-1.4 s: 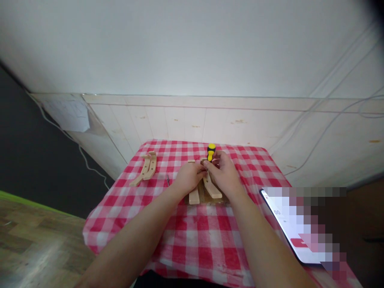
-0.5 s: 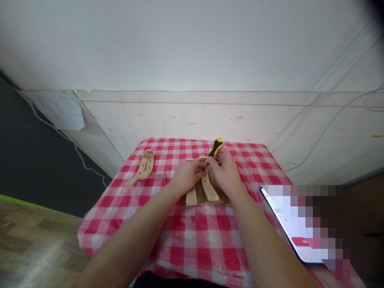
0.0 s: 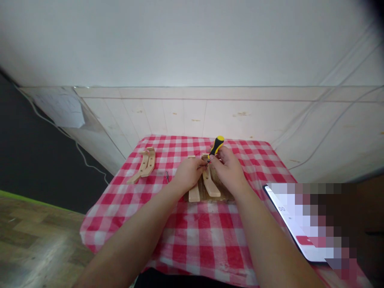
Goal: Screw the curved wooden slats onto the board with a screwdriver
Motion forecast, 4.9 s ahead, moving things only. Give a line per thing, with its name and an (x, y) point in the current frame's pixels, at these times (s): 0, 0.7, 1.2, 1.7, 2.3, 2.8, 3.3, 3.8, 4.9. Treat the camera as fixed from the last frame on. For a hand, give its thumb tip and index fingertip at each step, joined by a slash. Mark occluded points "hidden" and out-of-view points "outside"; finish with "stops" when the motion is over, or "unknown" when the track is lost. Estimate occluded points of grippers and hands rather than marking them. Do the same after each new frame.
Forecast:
left hand: (206, 167)/(208, 168) (205, 166)/(208, 167) (205, 167)/(207, 169) (205, 169)/(206, 170) (205, 170)/(208, 170) (200, 175)/(209, 165) (200, 175)/(210, 167) (205, 172)/(209, 170) (205, 167)/(207, 168)

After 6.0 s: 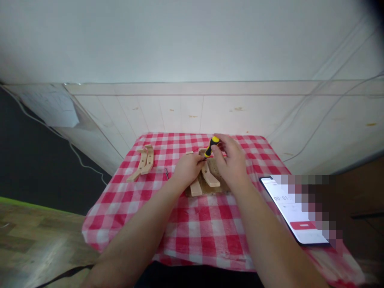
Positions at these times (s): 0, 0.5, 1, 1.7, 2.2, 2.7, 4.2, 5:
right hand: (214, 147)/(213, 137) (214, 148)/(209, 135) (213, 147)/(211, 135) (211, 149)/(209, 137) (207, 152)/(206, 140) (205, 152)/(202, 145) (203, 152)/(207, 151) (206, 154)/(209, 151)

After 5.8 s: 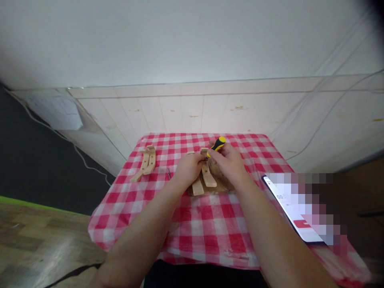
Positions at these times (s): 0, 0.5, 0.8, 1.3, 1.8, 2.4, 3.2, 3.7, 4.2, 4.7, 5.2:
yellow and black screwdriver: (217, 146) (212, 147) (212, 148) (214, 146) (215, 148) (215, 149) (208, 146) (212, 145) (208, 145) stops

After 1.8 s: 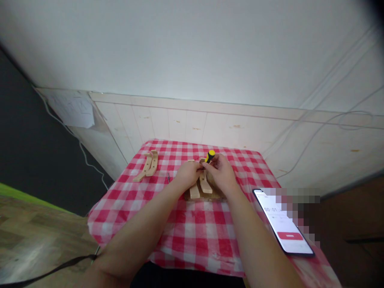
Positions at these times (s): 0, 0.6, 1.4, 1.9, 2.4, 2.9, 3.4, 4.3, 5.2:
left hand: (202, 169)/(204, 170) (202, 169)/(205, 169) (201, 169)/(204, 170) (201, 171)/(205, 170) (202, 171)/(205, 169) (203, 168)/(204, 170) (200, 169)/(205, 168) (202, 160)/(201, 157) (202, 161)/(204, 157)

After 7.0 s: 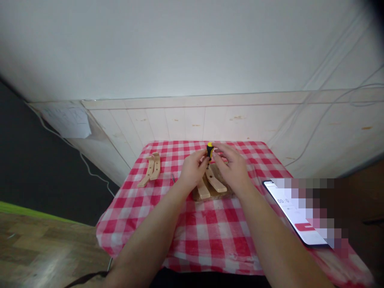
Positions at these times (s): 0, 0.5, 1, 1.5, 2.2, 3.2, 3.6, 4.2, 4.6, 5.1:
right hand: (215, 155)/(210, 145) (216, 157)/(212, 145) (214, 158)/(211, 145) (205, 150)/(203, 147) (207, 149)/(208, 150) (203, 146)/(212, 145) (201, 147)/(212, 145) (203, 147)/(213, 147) (202, 148)/(212, 147) (202, 152)/(206, 148)

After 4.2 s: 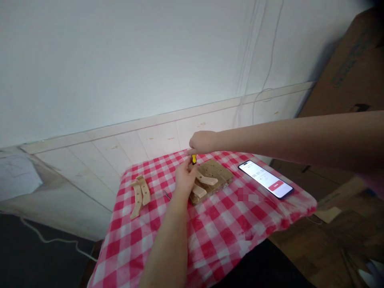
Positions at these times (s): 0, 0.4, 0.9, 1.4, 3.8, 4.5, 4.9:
yellow and black screwdriver: (194, 158) (193, 159) (188, 159) (192, 159) (193, 163) (206, 151) (207, 159)
curved wooden slat: (196, 189) (196, 189) (196, 189) (196, 189) (196, 189) (196, 189) (189, 187)
left hand: (195, 165)/(195, 160) (195, 165)/(195, 159) (193, 164)/(194, 160) (193, 164)/(194, 159) (194, 169)/(195, 165) (179, 167)/(178, 160) (193, 167)/(191, 162)
right hand: (186, 155)/(194, 152) (186, 156)/(193, 153) (187, 159)/(188, 155) (192, 160)/(191, 159) (181, 157)/(190, 156) (210, 156)/(211, 155) (210, 162)/(210, 162)

